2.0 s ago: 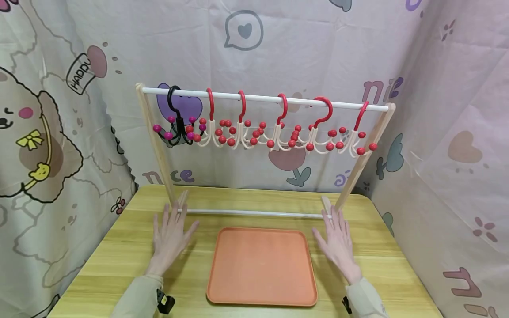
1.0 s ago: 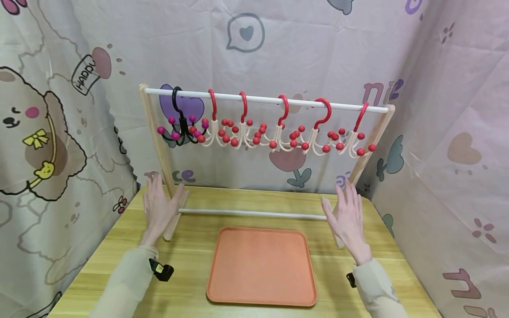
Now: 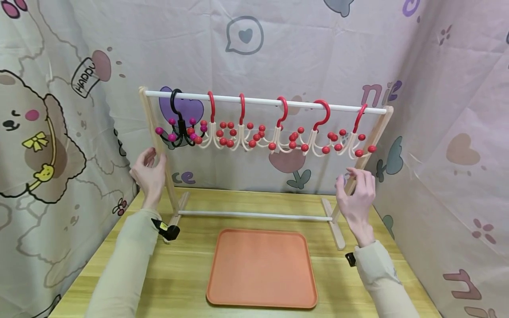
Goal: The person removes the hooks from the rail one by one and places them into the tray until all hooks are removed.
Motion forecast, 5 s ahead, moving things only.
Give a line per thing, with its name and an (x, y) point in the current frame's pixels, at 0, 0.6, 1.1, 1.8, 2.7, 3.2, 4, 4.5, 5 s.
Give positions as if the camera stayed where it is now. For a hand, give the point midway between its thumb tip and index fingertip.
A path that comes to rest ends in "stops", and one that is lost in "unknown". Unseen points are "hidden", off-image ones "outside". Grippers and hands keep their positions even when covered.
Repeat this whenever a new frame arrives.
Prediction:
red and cream multi-prong hook: (353, 137) (353, 137) (353, 136) (353, 135) (354, 134) (353, 131) (352, 126) stops
right hand: (342, 173) (357, 138) (354, 124) (353, 119) (356, 119) (358, 119) (357, 111) (360, 109) (368, 112)

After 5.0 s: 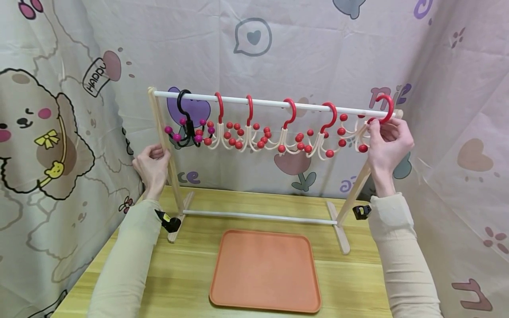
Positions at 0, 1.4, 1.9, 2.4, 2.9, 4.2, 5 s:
red and cream multi-prong hook: (364, 128) (376, 144) (368, 167) (338, 195) (290, 223) (240, 238) (238, 240)
right hand: (377, 115) (392, 132) (380, 157) (347, 188) (291, 216) (241, 230) (239, 231)

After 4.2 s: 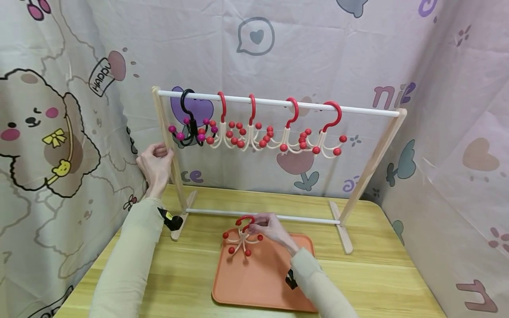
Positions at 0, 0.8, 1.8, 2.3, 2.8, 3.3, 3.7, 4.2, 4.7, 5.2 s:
right hand: (244, 229) (241, 230) (252, 215) (270, 193) (290, 174) (311, 158) (325, 148) (335, 130) (333, 121) (330, 120)

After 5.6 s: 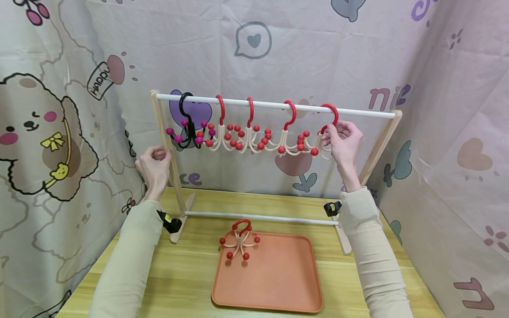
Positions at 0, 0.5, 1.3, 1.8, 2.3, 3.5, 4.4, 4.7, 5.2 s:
red and cream multi-prong hook: (321, 137) (321, 135) (323, 134) (328, 142) (325, 165) (288, 224) (274, 241) (272, 242) (270, 244)
right hand: (328, 122) (330, 120) (337, 121) (342, 133) (336, 160) (294, 219) (277, 233) (274, 234) (272, 236)

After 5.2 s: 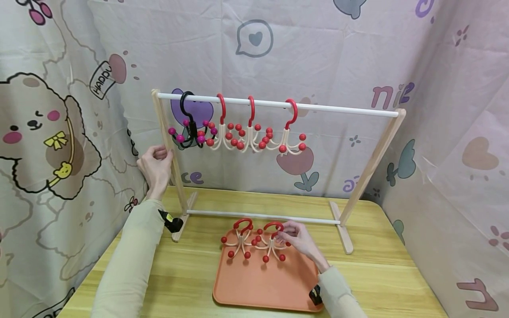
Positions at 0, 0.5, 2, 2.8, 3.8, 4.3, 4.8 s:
right hand: (273, 235) (273, 235) (275, 229) (285, 190) (294, 133) (289, 118) (289, 117)

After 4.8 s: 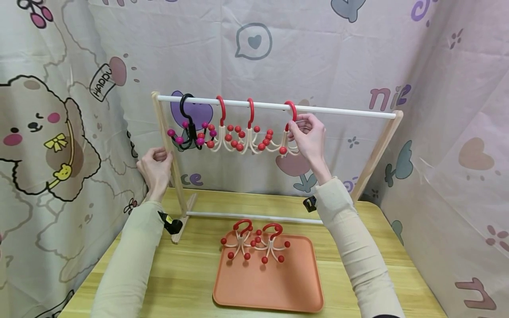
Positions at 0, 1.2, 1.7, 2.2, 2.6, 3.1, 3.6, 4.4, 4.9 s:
red and cream multi-prong hook: (285, 135) (289, 130) (296, 130) (305, 157) (304, 184) (306, 213) (305, 228) (302, 242) (300, 245)
right hand: (288, 119) (297, 120) (307, 122) (315, 150) (313, 177) (313, 206) (312, 222) (310, 237) (307, 241)

